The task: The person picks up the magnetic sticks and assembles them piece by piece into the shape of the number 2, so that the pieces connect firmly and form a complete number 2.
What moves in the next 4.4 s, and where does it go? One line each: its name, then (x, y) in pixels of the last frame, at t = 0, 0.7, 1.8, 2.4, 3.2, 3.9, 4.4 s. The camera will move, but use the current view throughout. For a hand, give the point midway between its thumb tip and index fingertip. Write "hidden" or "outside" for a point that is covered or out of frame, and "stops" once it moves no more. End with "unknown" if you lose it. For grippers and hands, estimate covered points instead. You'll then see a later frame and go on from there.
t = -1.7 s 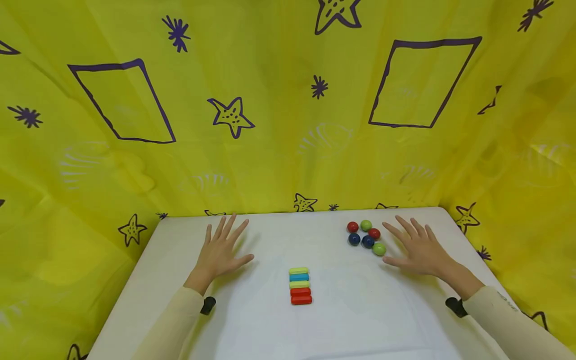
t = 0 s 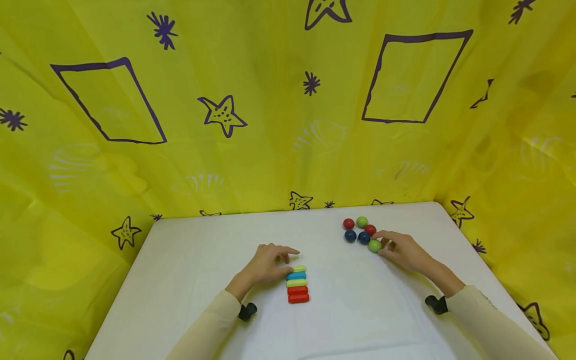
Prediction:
light green magnetic stick: (297, 268) (296, 266) (307, 259) (324, 255) (341, 256) (343, 257) (349, 257)
green magnetic ball: (374, 245) (374, 246) (360, 252) (356, 255) (355, 255) (357, 255) (363, 255)
left hand: (299, 263) (298, 266) (309, 260) (328, 258) (343, 258) (345, 258) (349, 249)
right hand: (381, 247) (380, 249) (365, 255) (360, 257) (360, 257) (361, 257) (367, 258)

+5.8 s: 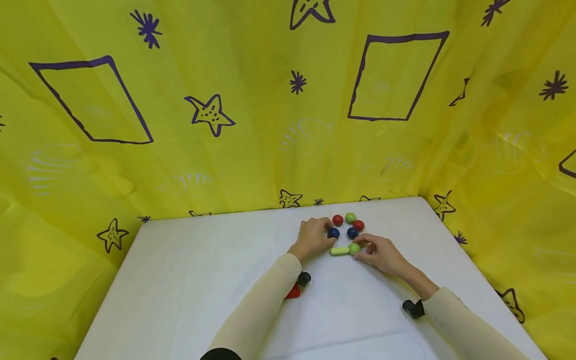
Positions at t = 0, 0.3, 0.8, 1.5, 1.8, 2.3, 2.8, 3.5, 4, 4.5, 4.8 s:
light green magnetic stick: (339, 251) (340, 251) (339, 250) (339, 251) (339, 250) (340, 251) (335, 251) (316, 252) (307, 250) (296, 238) (291, 232)
green magnetic ball: (354, 248) (354, 248) (354, 248) (354, 249) (354, 249) (353, 249) (349, 250) (330, 251) (322, 249) (310, 236) (305, 229)
dark blue magnetic ball: (333, 233) (334, 234) (323, 240) (320, 251) (321, 251) (325, 252) (320, 252) (301, 253) (292, 252) (282, 239) (278, 233)
left hand: (338, 235) (339, 236) (330, 242) (326, 253) (326, 253) (330, 254) (325, 254) (306, 255) (298, 252) (287, 240) (284, 234)
right hand: (359, 251) (359, 251) (359, 251) (359, 250) (358, 250) (358, 250) (354, 252) (336, 253) (327, 250) (314, 237) (309, 230)

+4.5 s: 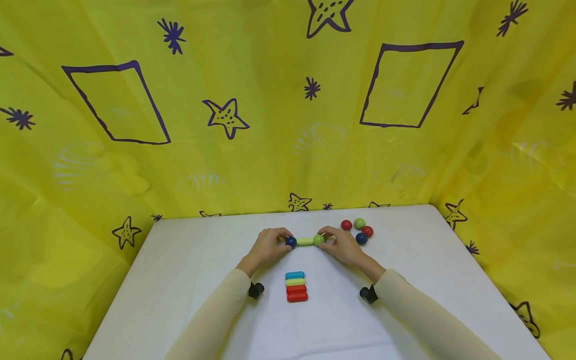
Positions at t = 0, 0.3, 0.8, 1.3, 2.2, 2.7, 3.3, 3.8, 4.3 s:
light green magnetic stick: (305, 241) (300, 235) (298, 226) stops
green magnetic ball: (319, 240) (314, 233) (311, 225) stops
dark blue magnetic ball: (291, 242) (287, 236) (285, 227) stops
left hand: (296, 243) (293, 236) (289, 228) stops
right hand: (323, 241) (318, 234) (314, 225) (313, 222) (314, 224) (305, 238) (295, 267) (294, 277) (294, 278)

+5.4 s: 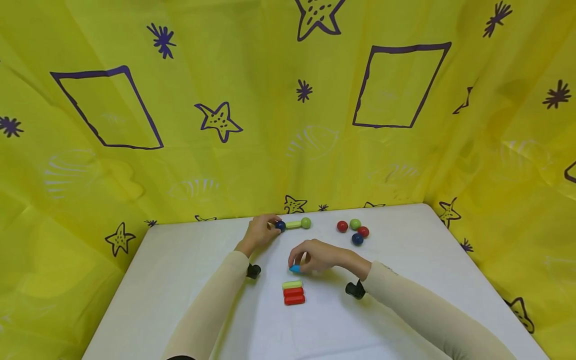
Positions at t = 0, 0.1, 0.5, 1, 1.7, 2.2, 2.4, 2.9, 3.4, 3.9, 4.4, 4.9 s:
light blue magnetic stick: (296, 268) (298, 267) (306, 258) (312, 247) (311, 235) stops
right hand: (298, 271) (300, 270) (309, 259) (314, 247) (315, 231) (313, 230) (312, 231) (310, 231) (311, 230) (310, 231) (313, 232) (329, 233)

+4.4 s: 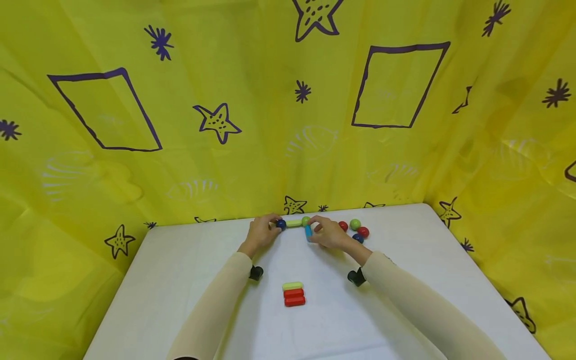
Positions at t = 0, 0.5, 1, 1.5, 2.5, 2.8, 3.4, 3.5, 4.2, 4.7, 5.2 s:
red magnetic ball: (363, 232) (363, 232) (363, 232) (363, 232) (363, 231) (365, 231) (368, 234) (369, 235) (370, 251) (353, 259) (329, 256)
right hand: (312, 233) (329, 234) (358, 227) (369, 230) (369, 232) (369, 233) (372, 235) (373, 236) (374, 253) (358, 261) (332, 258)

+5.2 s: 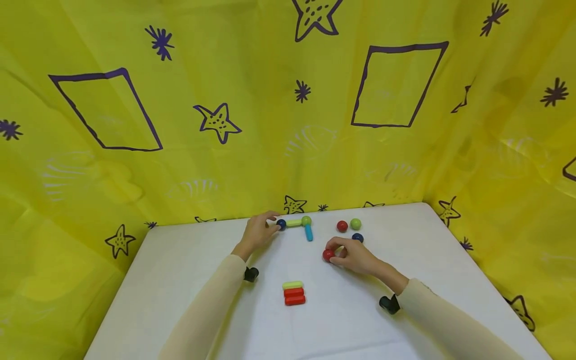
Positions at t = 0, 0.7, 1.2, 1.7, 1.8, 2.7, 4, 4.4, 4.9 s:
red magnetic ball: (328, 255) (320, 252) (319, 251) (318, 250) (319, 250) (313, 243) stops
left hand: (284, 221) (309, 225) (314, 232) (316, 236) (316, 236) (315, 234) (306, 237) (296, 251) (297, 272)
right hand: (332, 257) (325, 253) (324, 252) (322, 252) (322, 252) (318, 245) stops

